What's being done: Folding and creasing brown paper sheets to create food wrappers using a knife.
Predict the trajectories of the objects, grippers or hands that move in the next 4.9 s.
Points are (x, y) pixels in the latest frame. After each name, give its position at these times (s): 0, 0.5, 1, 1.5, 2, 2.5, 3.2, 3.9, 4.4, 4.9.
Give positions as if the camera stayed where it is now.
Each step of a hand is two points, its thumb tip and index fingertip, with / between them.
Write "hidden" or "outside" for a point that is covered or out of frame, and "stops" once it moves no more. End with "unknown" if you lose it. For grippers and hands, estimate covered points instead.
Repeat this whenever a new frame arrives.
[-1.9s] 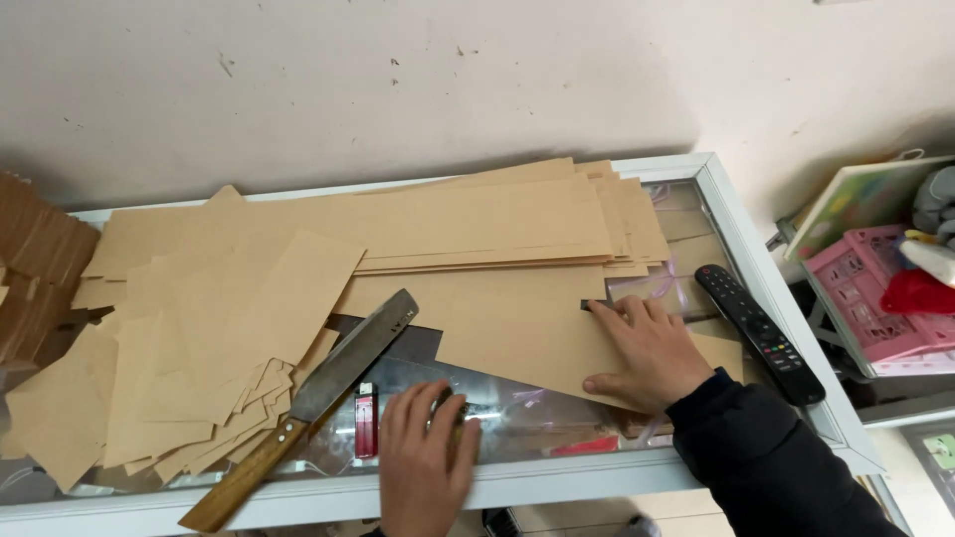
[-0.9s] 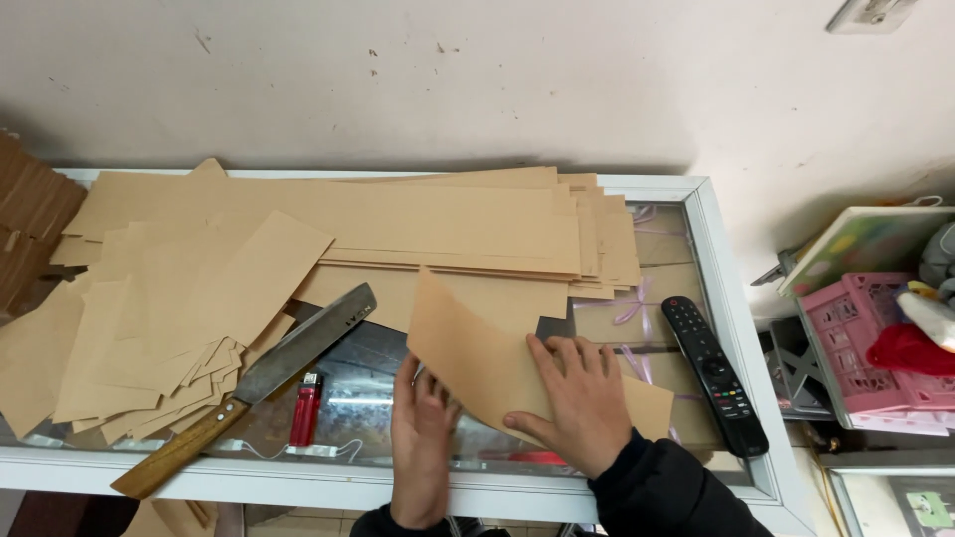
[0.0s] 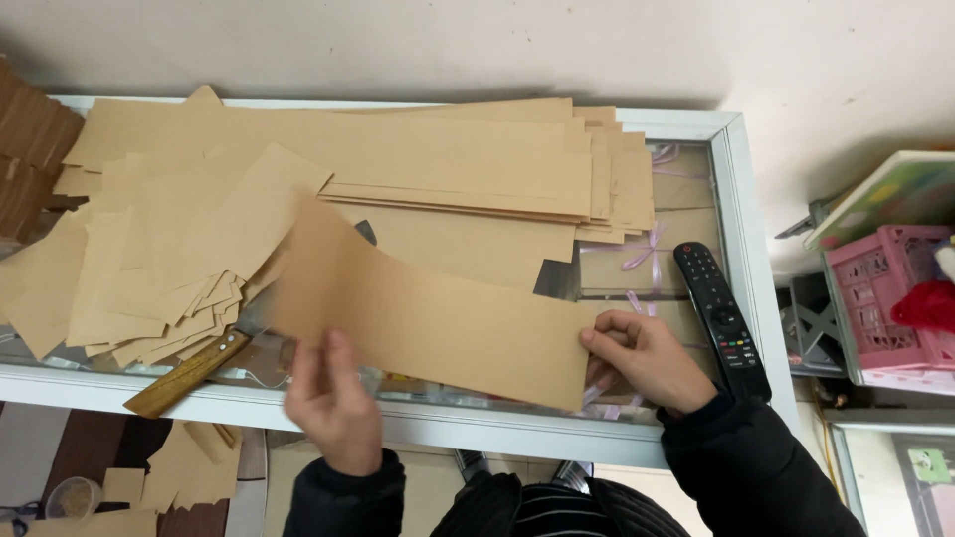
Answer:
brown paper sheet: (433, 321) (519, 343) stops
left hand: (336, 337)/(338, 323) (531, 393)/(542, 353) (536, 394)/(525, 335) (471, 367)/(468, 322) (475, 368)/(469, 325) stops

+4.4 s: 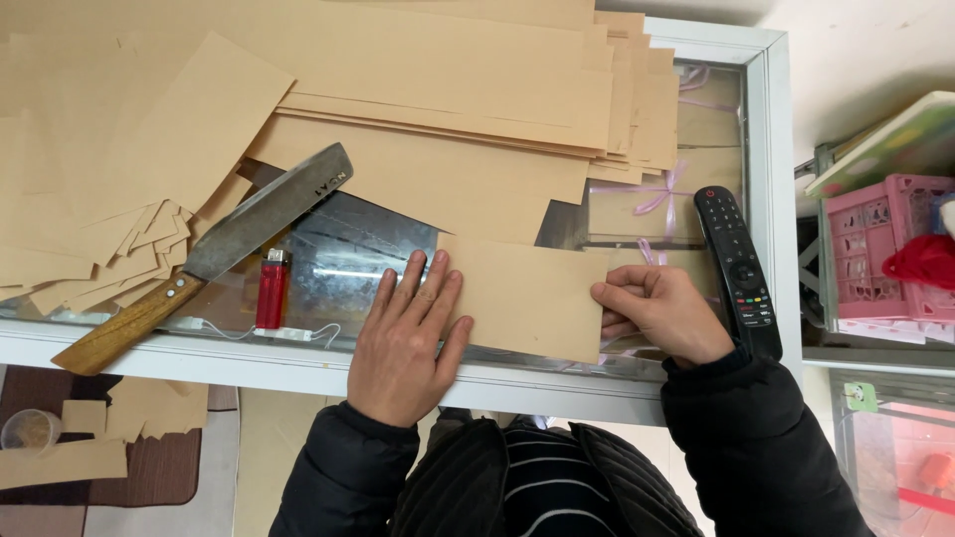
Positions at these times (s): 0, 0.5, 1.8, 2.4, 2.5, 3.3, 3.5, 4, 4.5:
red lighter: (272, 291) (272, 291) (337, 287) (407, 261) (408, 273) (413, 237) (416, 228) (415, 254) (404, 291)
left hand: (472, 322)/(460, 275) (470, 322)/(460, 275) (336, 305)/(333, 276) (413, 270)/(421, 253) (413, 277)/(420, 265) (416, 243)/(412, 247) (417, 231)/(414, 234) (417, 277)/(416, 260) (402, 309)/(407, 294)
right hand: (594, 292)/(593, 296) (593, 290)/(599, 298) (427, 330)/(447, 290) (419, 337)/(437, 285) (420, 337)/(436, 287) (420, 337)/(438, 292) (419, 338)/(437, 291) (423, 335)/(436, 286) (420, 344)/(433, 289)

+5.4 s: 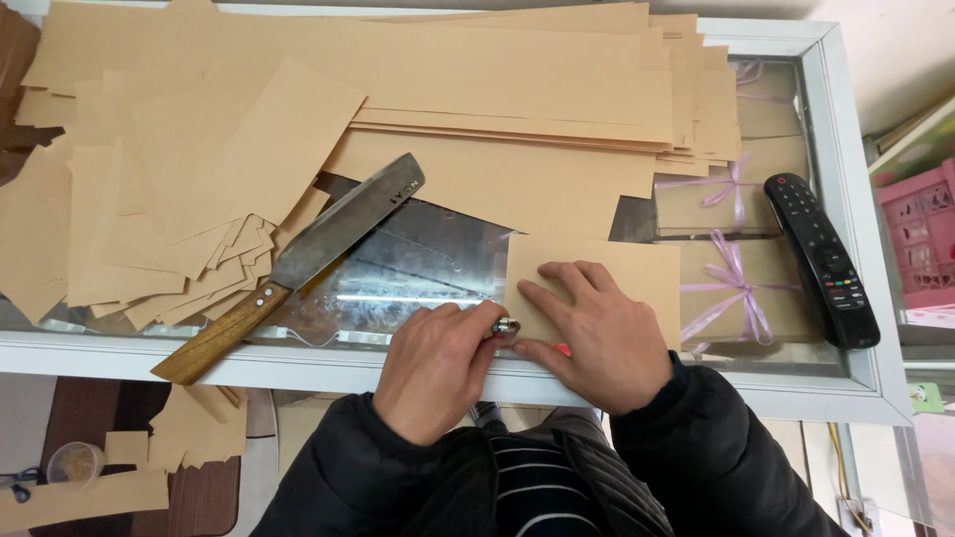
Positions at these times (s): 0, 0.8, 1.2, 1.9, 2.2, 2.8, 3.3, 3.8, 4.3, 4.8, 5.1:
brown paper sheet: (592, 292) (593, 294) (588, 298) (582, 307) (573, 335) outside (526, 517) (437, 465) (493, 408) (534, 388) (574, 391)
red lighter: (500, 328) (502, 283) (429, 310) (438, 295) stops
left hand: (493, 344)/(499, 335) (504, 305)/(504, 287) (433, 341)/(418, 274) (426, 335)/(394, 287) (598, 442)/(589, 367) outside (470, 473)/(468, 462) (352, 390)/(363, 399) (297, 316)/(261, 271) (280, 319)/(247, 262) (262, 343)/(218, 264)
right hand: (517, 347)/(521, 291) (515, 349)/(524, 289) (601, 278)/(612, 230) (642, 290)/(656, 278) (643, 424)/(657, 376) (695, 524)/(653, 487) (575, 511)/(544, 480) (447, 483)/(446, 478) (492, 433)/(487, 428) (538, 410)/(525, 393) (584, 407)/(556, 389)

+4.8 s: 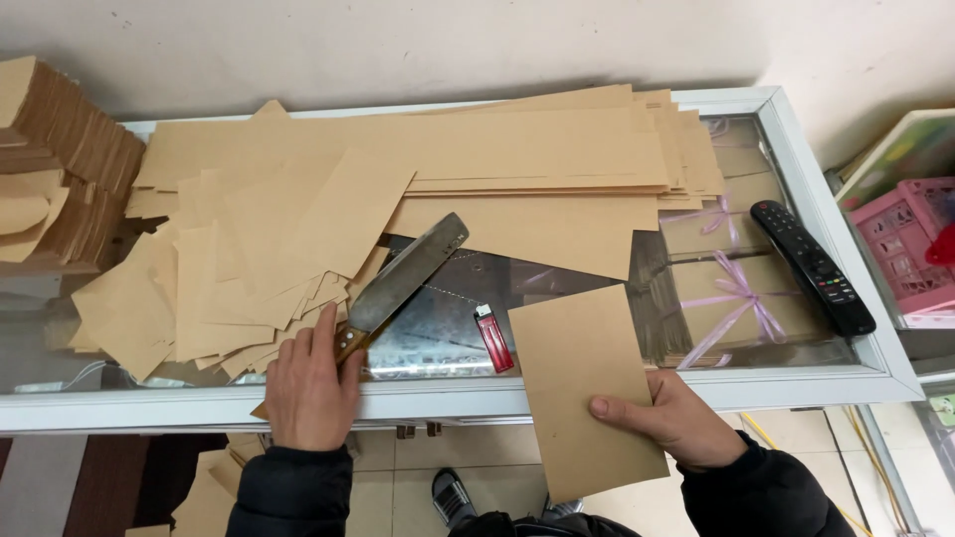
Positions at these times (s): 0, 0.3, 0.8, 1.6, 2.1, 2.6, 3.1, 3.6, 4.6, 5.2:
brown paper sheet: (586, 391) (620, 394) (646, 384) (643, 386) (639, 388) (609, 402) (627, 407) (619, 409) (636, 416) (624, 418)
large knife with wooden handle: (363, 316) (377, 315) (395, 369) (394, 381) (401, 382) (509, 370) (504, 373) (507, 377) (502, 387) (510, 388)
left hand: (358, 354)/(331, 306) (362, 364)/(323, 301) (371, 411)/(346, 366) (372, 418)/(344, 377) (374, 423)/(349, 380) (484, 401)/(459, 372) (477, 405)/(455, 369) (481, 412)/(457, 375) (478, 420)/(453, 379) (486, 422)/(461, 383)
right hand: (596, 404)/(578, 397) (633, 402)/(603, 395) (655, 389)/(626, 379) (652, 394)/(622, 387) (649, 398)/(624, 392) (618, 418)/(601, 414) (637, 424)/(618, 423) (630, 424)/(611, 424) (647, 430)/(629, 431) (634, 433)/(621, 437)

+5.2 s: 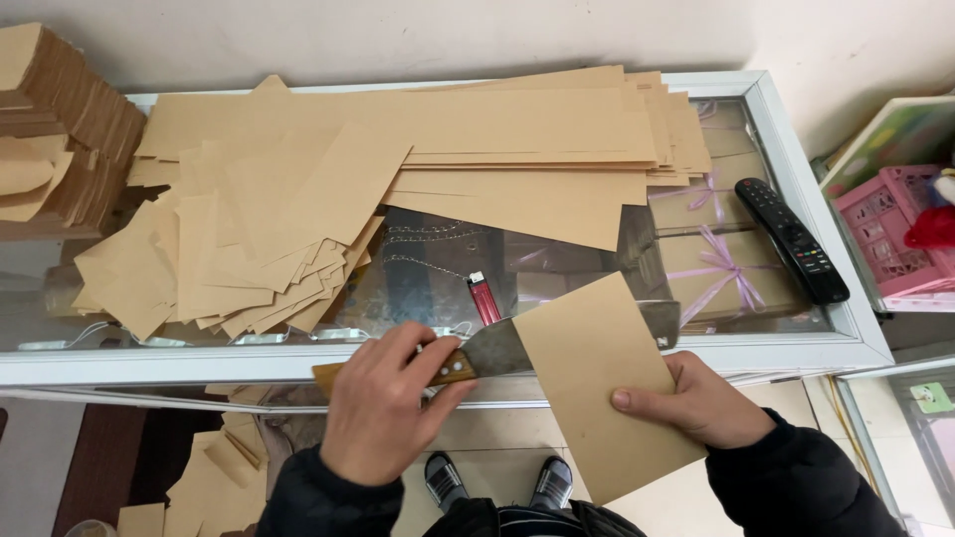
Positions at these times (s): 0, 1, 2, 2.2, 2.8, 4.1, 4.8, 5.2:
brown paper sheet: (607, 386) (624, 388) (633, 396) (626, 395) (610, 400) (595, 413) (599, 418) (596, 425)
large knife with wooden handle: (497, 352) (463, 357) (476, 358) (486, 357) (489, 358) (515, 359) (499, 362) (486, 367)
left hand: (473, 384)/(449, 346) (445, 391)/(421, 345) (452, 390)/(435, 347) (463, 389)/(442, 349) (466, 391)/(445, 350) (486, 388)/(471, 350) (469, 393)/(449, 351) (459, 399)/(441, 360)
right hand: (616, 398)/(604, 405) (633, 397)/(619, 406) (644, 404)/(631, 413) (635, 404)/(620, 411) (620, 408)/(608, 416) (607, 423)/(594, 424) (615, 428)/(600, 432) (610, 434)/(595, 434)

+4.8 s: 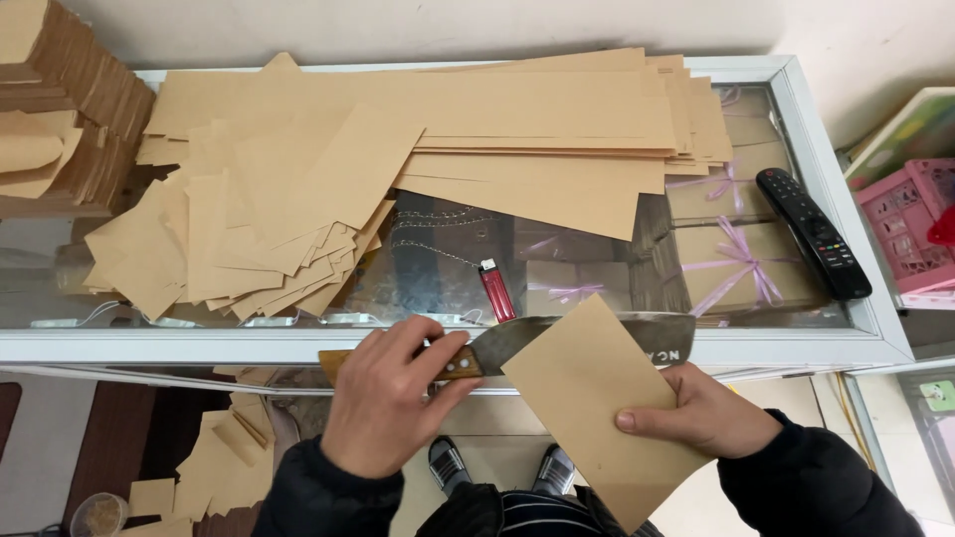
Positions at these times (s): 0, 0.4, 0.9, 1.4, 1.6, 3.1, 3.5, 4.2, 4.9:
brown paper sheet: (606, 410) (603, 416) (599, 423) (583, 428) (603, 373) (185, 212) (208, 219) stops
large knife with wooden handle: (507, 352) (493, 357) (462, 363) (368, 334) (340, 318) (356, 291) stops
left hand: (476, 382)/(457, 340) (465, 388)/(448, 348) (439, 395)/(416, 350) (354, 377)/(324, 328) (331, 355)/(300, 333) (132, 275)/(81, 261) (335, 439)/(283, 367) (729, 505)/(686, 400) (591, 380)/(574, 329)
right hand: (623, 421)/(607, 424) (618, 427)/(602, 426) (614, 435)/(597, 435) (590, 440)/(582, 445) (601, 381)/(586, 385) (417, 401)/(412, 401) (441, 391)/(388, 371) (699, 535)/(684, 449) (709, 372)/(708, 321)

